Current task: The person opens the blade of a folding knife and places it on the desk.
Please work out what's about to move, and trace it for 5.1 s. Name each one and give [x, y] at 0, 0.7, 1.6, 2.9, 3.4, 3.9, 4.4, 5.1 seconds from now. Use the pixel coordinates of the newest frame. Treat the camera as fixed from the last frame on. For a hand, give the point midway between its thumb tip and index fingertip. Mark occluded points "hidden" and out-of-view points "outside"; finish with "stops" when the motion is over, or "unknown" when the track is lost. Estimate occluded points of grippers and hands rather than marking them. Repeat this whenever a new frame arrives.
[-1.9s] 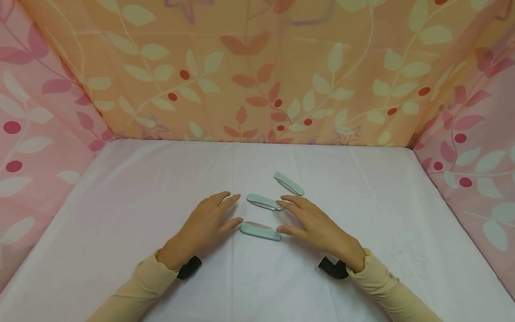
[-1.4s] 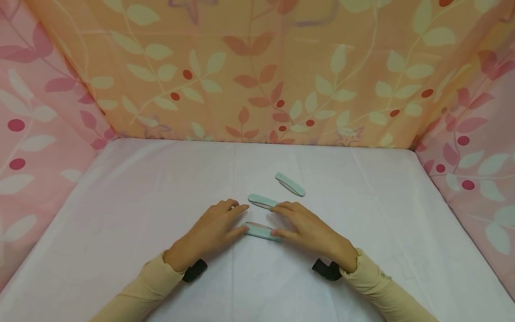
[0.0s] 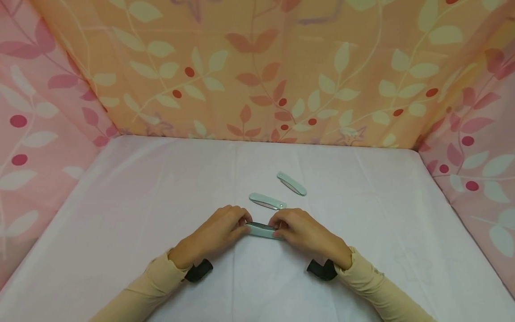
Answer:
right hand: [272, 233] [270, 232] [263, 225] [271, 218] [271, 216] [268, 217] [266, 223] [277, 213]

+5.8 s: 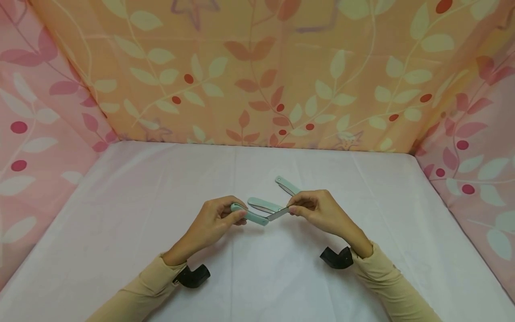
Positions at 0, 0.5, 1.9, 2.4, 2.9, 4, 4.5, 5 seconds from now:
mint green folding knife: [259, 219] [259, 212] [256, 207] [256, 205] [258, 202] [260, 183] [260, 171] [260, 167]
left hand: [246, 214] [243, 209] [239, 201] [238, 200] [233, 196] [231, 175] [231, 164] [231, 160]
right hand: [288, 212] [290, 211] [287, 220] [286, 217] [289, 211] [290, 188] [289, 175] [287, 168]

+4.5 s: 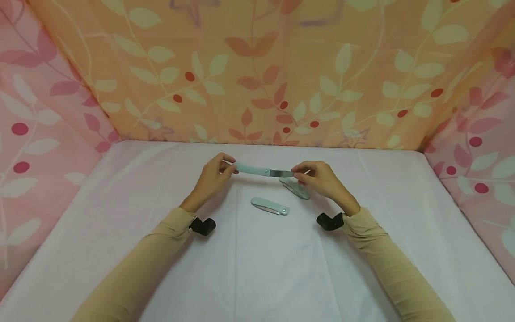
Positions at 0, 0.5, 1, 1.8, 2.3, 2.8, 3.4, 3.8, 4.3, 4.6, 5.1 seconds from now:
left hand: [233, 164] [234, 160] [236, 160] [237, 161] [248, 165] [259, 172] [271, 177] [277, 180] [278, 187] stops
right hand: [292, 174] [290, 167] [291, 167] [296, 170] [300, 177] [301, 185] [305, 194] stops

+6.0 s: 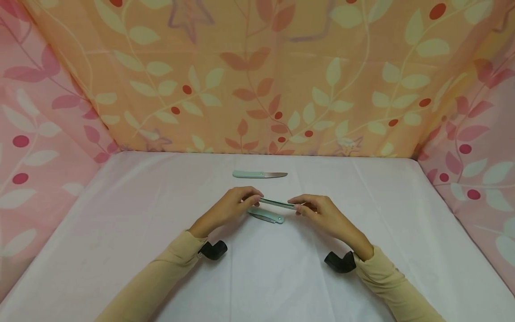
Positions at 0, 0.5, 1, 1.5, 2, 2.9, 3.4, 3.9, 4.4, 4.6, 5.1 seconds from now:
mint green folding knife: [278, 204] [275, 206] [272, 214] [271, 222] [267, 228] [264, 226] [266, 225] [266, 219] [267, 211] stops
left hand: [261, 199] [258, 205] [255, 215] [256, 217] [260, 218] [257, 220] [259, 220] [263, 226] [269, 234] [270, 234] [266, 237]
right hand: [291, 207] [290, 209] [286, 214] [281, 226] [276, 235] [277, 229] [276, 231] [277, 225] [277, 222] [275, 221] [280, 220]

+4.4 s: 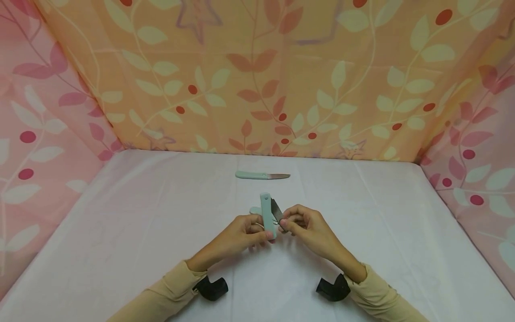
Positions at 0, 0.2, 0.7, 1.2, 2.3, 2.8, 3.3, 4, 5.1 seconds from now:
mint green folding knife: [270, 212] [269, 211] [271, 209] [273, 206] [272, 203] [273, 205] [275, 212] [279, 225] [276, 217]
left hand: [272, 235] [273, 235] [269, 237] [266, 233] [264, 226] [261, 228] [258, 233] [256, 249] [248, 228]
right hand: [280, 223] [279, 222] [283, 221] [289, 221] [287, 223] [295, 220] [301, 216] [303, 212] [303, 211]

